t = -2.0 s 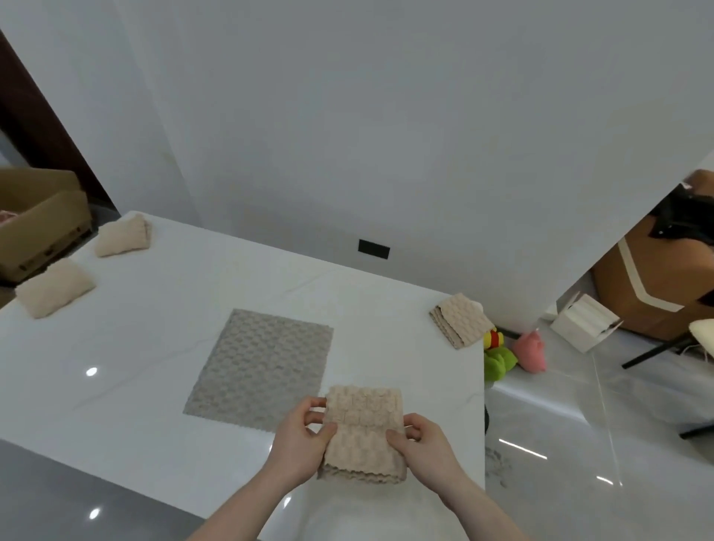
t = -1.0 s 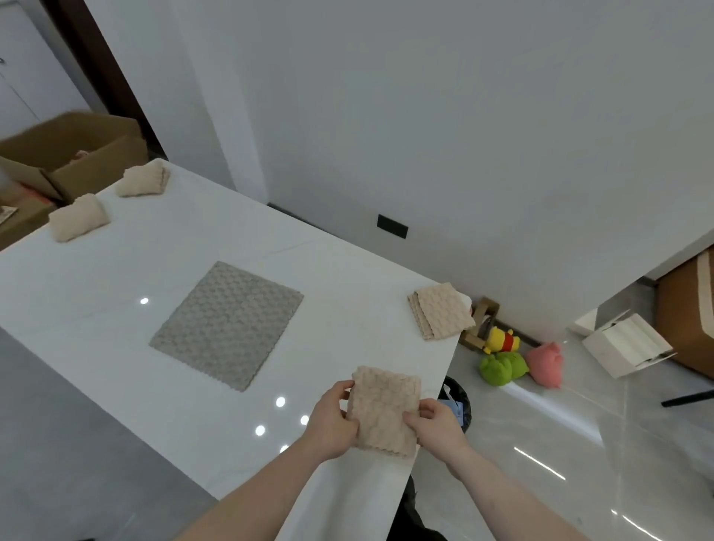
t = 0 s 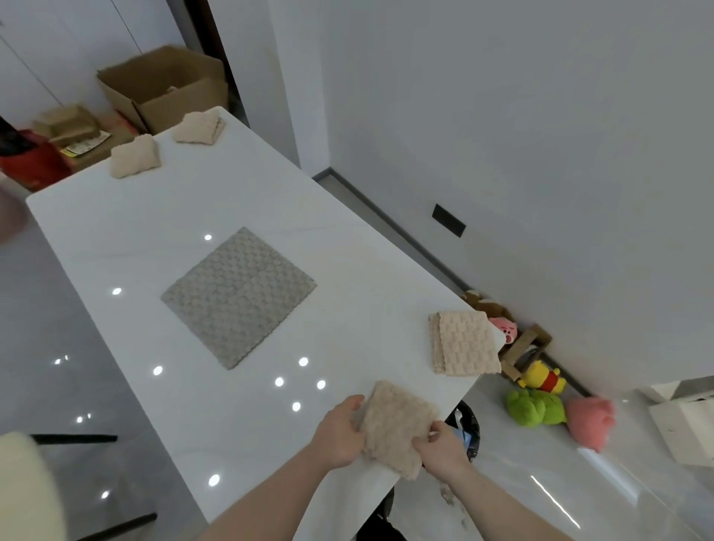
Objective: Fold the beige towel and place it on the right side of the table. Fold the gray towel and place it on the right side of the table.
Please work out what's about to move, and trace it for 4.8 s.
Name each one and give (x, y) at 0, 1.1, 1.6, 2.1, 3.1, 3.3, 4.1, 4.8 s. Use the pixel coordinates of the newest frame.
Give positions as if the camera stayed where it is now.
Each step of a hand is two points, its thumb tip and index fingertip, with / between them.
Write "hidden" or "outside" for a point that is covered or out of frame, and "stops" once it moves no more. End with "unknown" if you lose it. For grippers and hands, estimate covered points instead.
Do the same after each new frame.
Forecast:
left hand: (375, 434)/(369, 404) (182, 449)/(197, 422) (98, 437)/(109, 410) (53, 345)/(72, 326) (108, 288)/(136, 281) (142, 293)/(167, 287) (169, 305)/(177, 302) (168, 286)/(170, 288)
right hand: (415, 442)/(423, 439) (259, 470)/(277, 437) (161, 453)/(177, 420) (98, 377)/(118, 353) (136, 331)/(151, 316) (171, 334)/(187, 318) (202, 343)/(215, 334) (210, 348)/(216, 338)

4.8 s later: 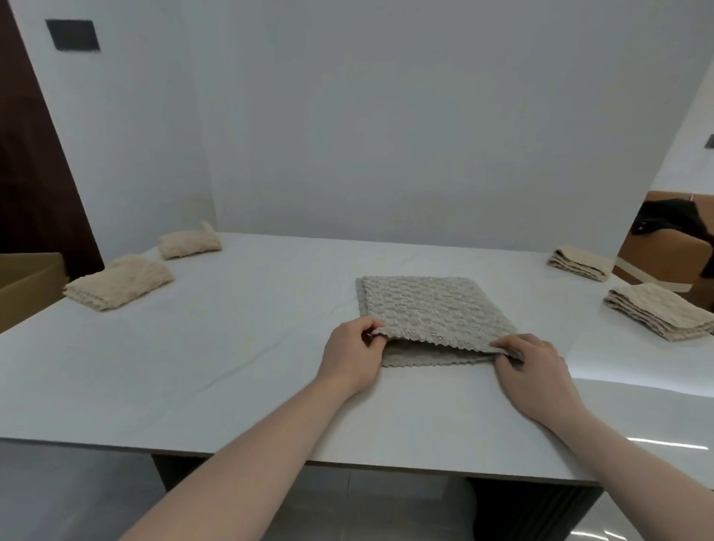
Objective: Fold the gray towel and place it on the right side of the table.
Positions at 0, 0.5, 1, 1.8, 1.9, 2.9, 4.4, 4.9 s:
gray textured towel: (430, 312) (431, 308) (434, 268) (427, 365) (426, 362) (416, 387) (415, 391) (405, 388)
left hand: (382, 334)/(387, 335) (376, 338)/(385, 337) (360, 214)/(372, 213) (342, 262)/(343, 279) (340, 273)/(346, 280) (338, 366)/(343, 371) (450, 416)/(426, 362) (343, 379)/(321, 344)
right hand: (501, 359)/(490, 349) (513, 351)/(502, 344) (548, 234)/(531, 228) (513, 268)/(511, 269) (507, 273)/(504, 273) (512, 394)/(505, 394) (475, 384)/(488, 353) (491, 370)/(517, 355)

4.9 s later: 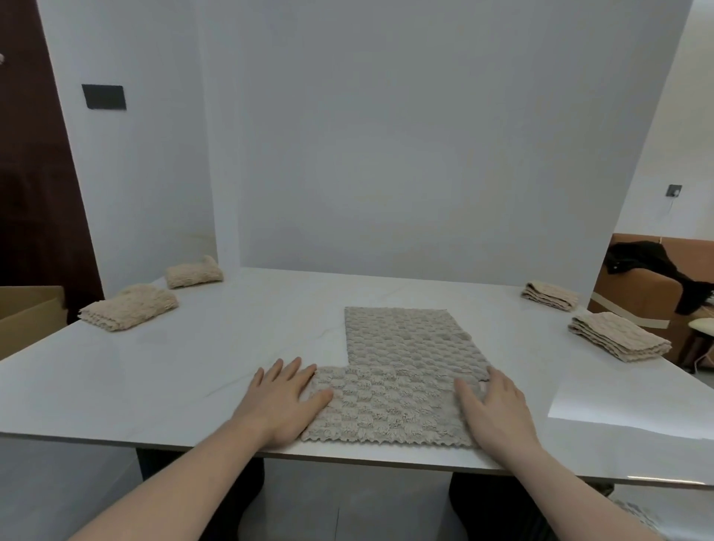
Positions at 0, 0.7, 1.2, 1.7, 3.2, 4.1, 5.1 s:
gray textured towel: (388, 404) (393, 403) (367, 399) (352, 398) (353, 400) (393, 320) (469, 290)
left hand: (330, 386)/(313, 359) (324, 384)/(312, 360) (319, 382)/(313, 361) (317, 374)/(317, 363) (328, 386)/(318, 384) (357, 306)/(346, 311) (440, 280)/(418, 282)
right hand: (459, 379)/(485, 370) (460, 374)/(468, 366) (361, 351)/(370, 335) (372, 361)/(369, 350) (382, 399)/(397, 401) (430, 325)/(437, 332) (492, 288)/(491, 294)

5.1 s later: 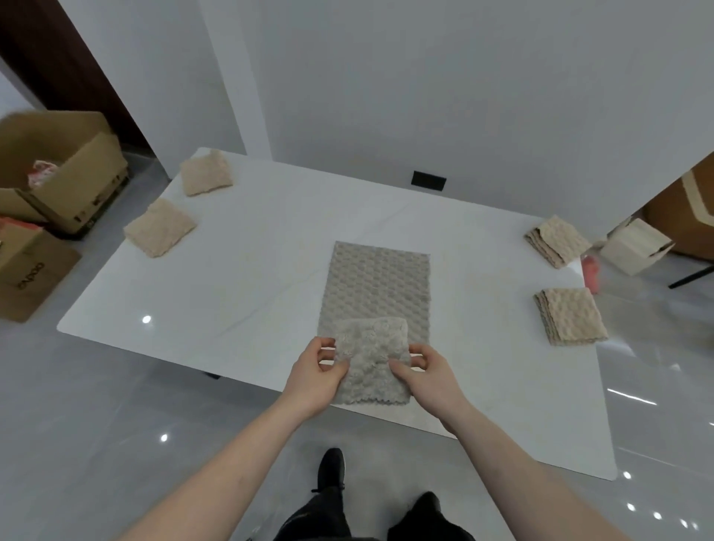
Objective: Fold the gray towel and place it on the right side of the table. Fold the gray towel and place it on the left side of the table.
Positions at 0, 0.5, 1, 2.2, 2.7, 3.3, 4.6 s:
gray textured towel: (371, 360) (464, 376) (493, 394) (589, 405) (573, 415) (558, 397) (558, 397)
left hand: (349, 353)/(340, 340) (456, 372)/(436, 355) (477, 396)/(467, 381) (590, 405)/(579, 400) (579, 423)/(546, 406) (567, 440)/(549, 415) (372, 357)/(372, 337)
right hand: (390, 361)/(398, 351) (497, 382)/(498, 371) (534, 396)/(533, 387) (624, 399)/(623, 395) (617, 411)/(597, 390) (607, 412)/(587, 395) (442, 343)/(438, 325)

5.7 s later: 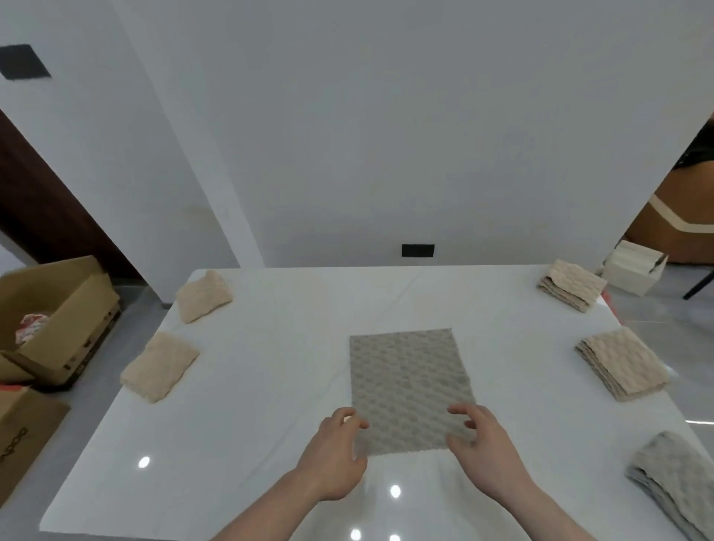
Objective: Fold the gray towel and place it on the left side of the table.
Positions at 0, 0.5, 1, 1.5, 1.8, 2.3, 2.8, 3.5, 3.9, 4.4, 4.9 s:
gray textured towel: (411, 389) (411, 389) (406, 389) (401, 406) (402, 413) (390, 454) (389, 479) (392, 437) (394, 433) (390, 475) (391, 482)
left hand: (362, 452)/(368, 419) (375, 449)/(373, 415) (368, 444)/(370, 423) (353, 462)/(362, 451) (352, 467)/(356, 467) (313, 496)/(317, 502) (287, 470)/(290, 479) (324, 414)/(330, 411) (322, 418)/(328, 418) (316, 491)/(319, 498) (319, 520)/(327, 518)
right hand: (451, 441)/(446, 414) (432, 440)/(436, 414) (432, 439)/(435, 416) (445, 467)/(442, 444) (453, 473)/(444, 454) (455, 501)/(443, 506) (457, 470)/(464, 480) (444, 410)/(439, 417) (456, 425)/(443, 427) (455, 515)/(445, 521) (454, 533)/(450, 538)

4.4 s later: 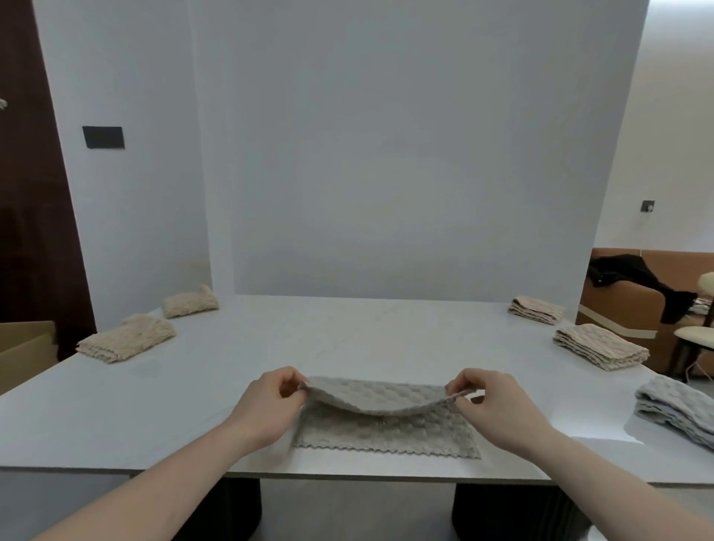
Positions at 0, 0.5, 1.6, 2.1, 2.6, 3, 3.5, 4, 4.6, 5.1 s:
gray textured towel: (385, 416) (387, 416) (387, 394) (394, 392) (389, 387) (370, 386) (356, 389) stops
left hand: (306, 388)/(309, 395) (310, 400)/(318, 403) (406, 400)/(392, 372) (328, 388)/(313, 375) (329, 388)/(315, 375) (329, 389)/(316, 376) (327, 386)/(317, 376) (330, 376)/(323, 393) (341, 390)/(325, 397) (338, 394)/(327, 394)
right hand: (462, 400)/(453, 404) (464, 420)/(461, 429) (435, 383)/(454, 369) (453, 388)/(456, 391) (435, 353)/(444, 332) (367, 338)/(378, 320) (348, 360)/(350, 341) (390, 378)/(394, 375) (380, 389)/(387, 372) (378, 389)/(387, 369)

